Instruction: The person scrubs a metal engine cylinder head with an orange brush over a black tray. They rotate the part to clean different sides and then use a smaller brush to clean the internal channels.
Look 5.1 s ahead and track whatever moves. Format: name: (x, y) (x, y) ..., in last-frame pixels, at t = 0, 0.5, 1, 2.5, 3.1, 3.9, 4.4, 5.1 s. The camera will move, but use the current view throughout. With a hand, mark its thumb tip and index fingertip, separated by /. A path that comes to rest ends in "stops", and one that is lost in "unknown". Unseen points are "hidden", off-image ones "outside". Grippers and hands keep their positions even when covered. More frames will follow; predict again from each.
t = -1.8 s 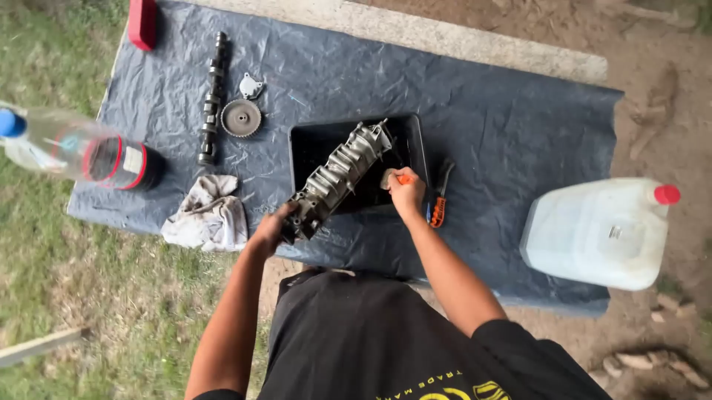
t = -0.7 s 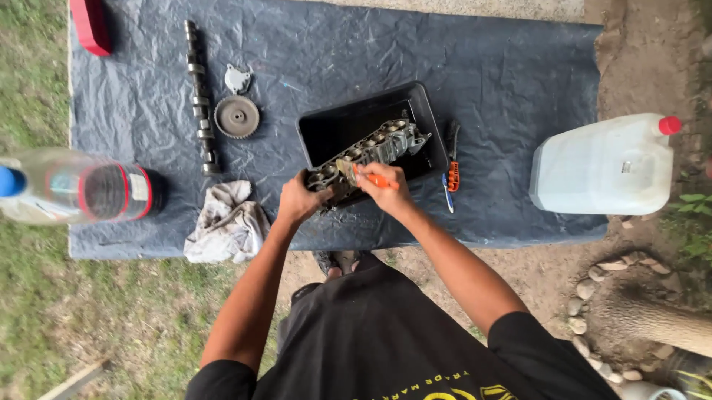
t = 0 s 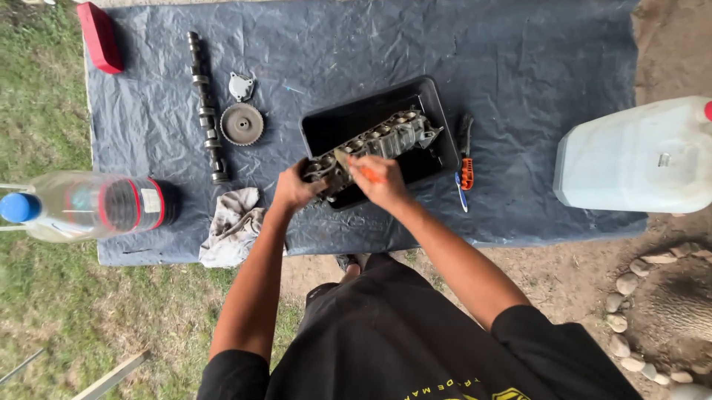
orange-handled paintbrush: (359, 168) (361, 178) (355, 169) (357, 166) (354, 168) (359, 169) (362, 184) (351, 187)
left hand: (332, 178)/(314, 166) (331, 181)/(307, 163) (332, 185)/(307, 165) (328, 184)/(304, 166) (333, 185)/(306, 166) (332, 185)/(307, 167) (316, 167)/(314, 173) (313, 159)/(306, 179)
right hand: (349, 169)/(353, 168) (355, 179)/(359, 182) (349, 171)/(350, 172) (350, 165)/(351, 162) (345, 170)/(350, 173) (351, 172)/(351, 171) (355, 186)/(356, 184) (344, 191)/(351, 193)

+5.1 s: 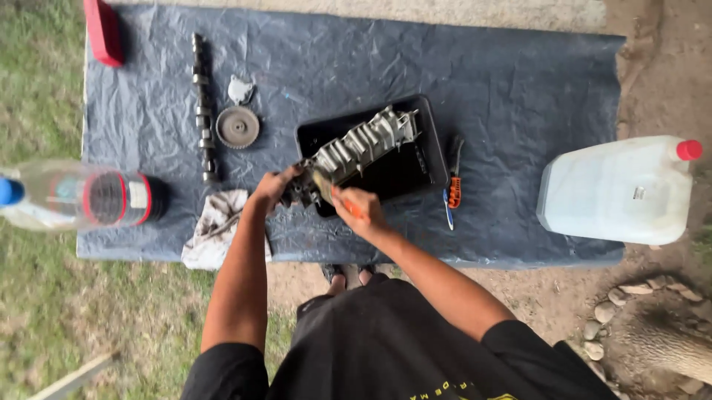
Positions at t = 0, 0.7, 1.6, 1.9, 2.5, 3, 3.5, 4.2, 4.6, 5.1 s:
orange-handled paintbrush: (339, 198) (346, 195) (374, 179) (363, 190) (360, 188) (368, 187) (358, 201) (357, 180) (335, 145) (341, 165)
left hand: (304, 167)/(296, 187) (303, 170)/(297, 189) (306, 168)/(301, 186) (305, 168)/(300, 185) (308, 168)/(304, 185) (309, 168)/(303, 186) (307, 168)/(301, 187) (309, 169)/(304, 187) (314, 179)/(305, 181) (324, 192)/(305, 177)
right hand: (332, 201)/(338, 203) (339, 195)/(343, 197) (363, 179)/(366, 179) (356, 191)/(360, 191) (353, 187)/(356, 187) (361, 185)/(361, 191) (347, 196)/(347, 204) (349, 175)/(350, 179) (325, 149)/(332, 152) (332, 167)/(336, 168)

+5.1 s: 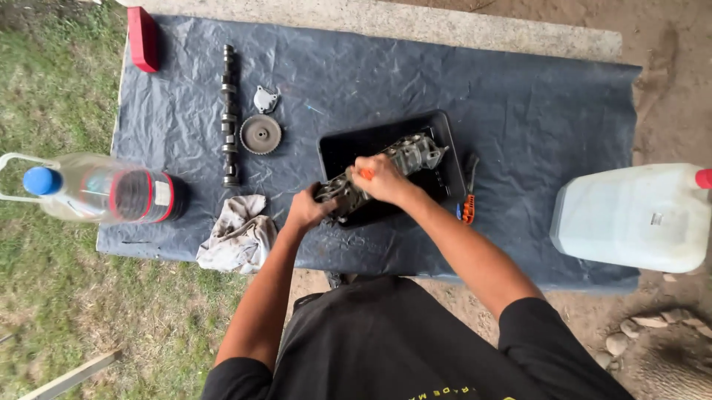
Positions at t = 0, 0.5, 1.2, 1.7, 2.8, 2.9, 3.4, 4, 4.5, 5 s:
metal engine cylinder head: (378, 174) (382, 175) (382, 176) (377, 173) (383, 175) (384, 177) (388, 175) (393, 166) (388, 177) (384, 174)
orange-handled paintbrush: (362, 174) (408, 191) (437, 183) (443, 158) (432, 179) (431, 188) (458, 190) (471, 153) (438, 161) (435, 145)
left hand: (343, 200)/(324, 185) (345, 206)/(324, 187) (345, 198)/(332, 197) (334, 192)/(329, 203) (346, 212)/(325, 194) (351, 211)/(327, 192) (360, 214)/(328, 193) (358, 212)/(332, 169) (351, 231)/(331, 185) (353, 232)/(332, 192)
right hand: (354, 175)/(357, 177) (399, 188)/(401, 187) (431, 179)/(433, 179) (437, 159)/(440, 156) (425, 176)/(427, 177) (425, 184)/(427, 184) (449, 188)/(454, 181) (465, 149)/(463, 147) (426, 162)/(429, 155) (414, 143)/(416, 141)

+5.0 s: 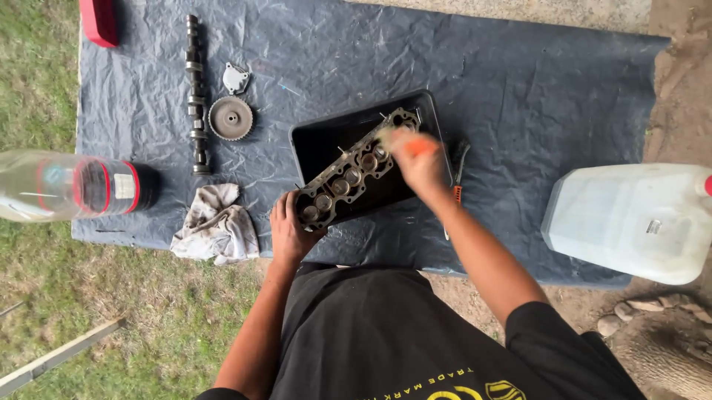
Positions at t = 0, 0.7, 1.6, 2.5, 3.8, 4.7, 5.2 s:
orange-handled paintbrush: (407, 143) (371, 172) (400, 141) (346, 207) (426, 128) (419, 97) (413, 114)
right hand: (384, 140)/(385, 138) (366, 171)/(366, 175) (384, 140)/(386, 141) (331, 212)/(334, 214) (413, 124)/(418, 133) (411, 96)/(412, 100) (403, 112)/(407, 116)

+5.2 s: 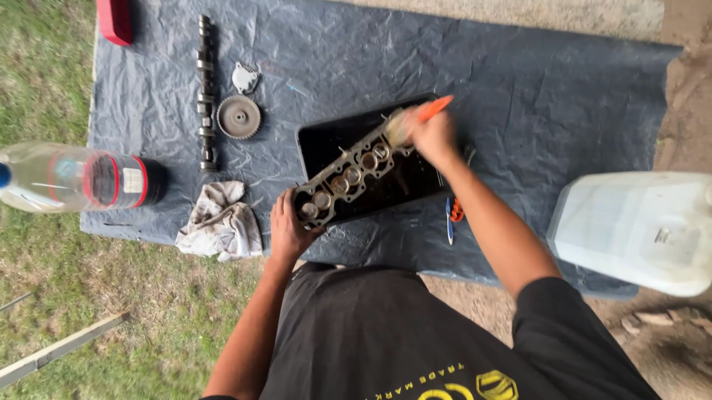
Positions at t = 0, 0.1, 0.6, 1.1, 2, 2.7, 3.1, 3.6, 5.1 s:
orange-handled paintbrush: (418, 117) (431, 110) (438, 112) (413, 177) (394, 175) (413, 174) (410, 181) (418, 152) (403, 151)
right hand: (409, 114)/(412, 119) (420, 108)/(421, 114) (429, 108)/(438, 99) (402, 183)/(404, 180) (375, 174)/(385, 162) (400, 168)/(403, 169) (395, 178)/(398, 180) (410, 141)/(411, 143) (385, 143)/(390, 149)

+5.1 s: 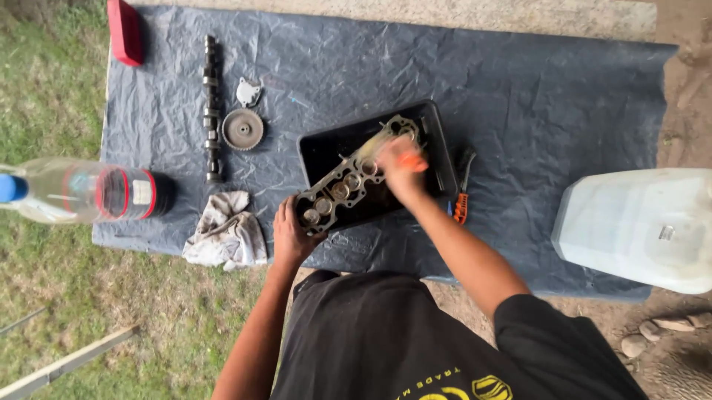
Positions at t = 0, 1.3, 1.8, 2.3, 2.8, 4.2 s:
orange-handled paintbrush: (400, 156) (390, 188) (394, 192) (398, 194) (425, 167) (436, 130)
right hand: (383, 149)/(388, 154) (379, 180)/(380, 181) (383, 185)/(383, 192) (382, 191)/(386, 193) (412, 162)/(414, 175) (425, 125)/(427, 122)

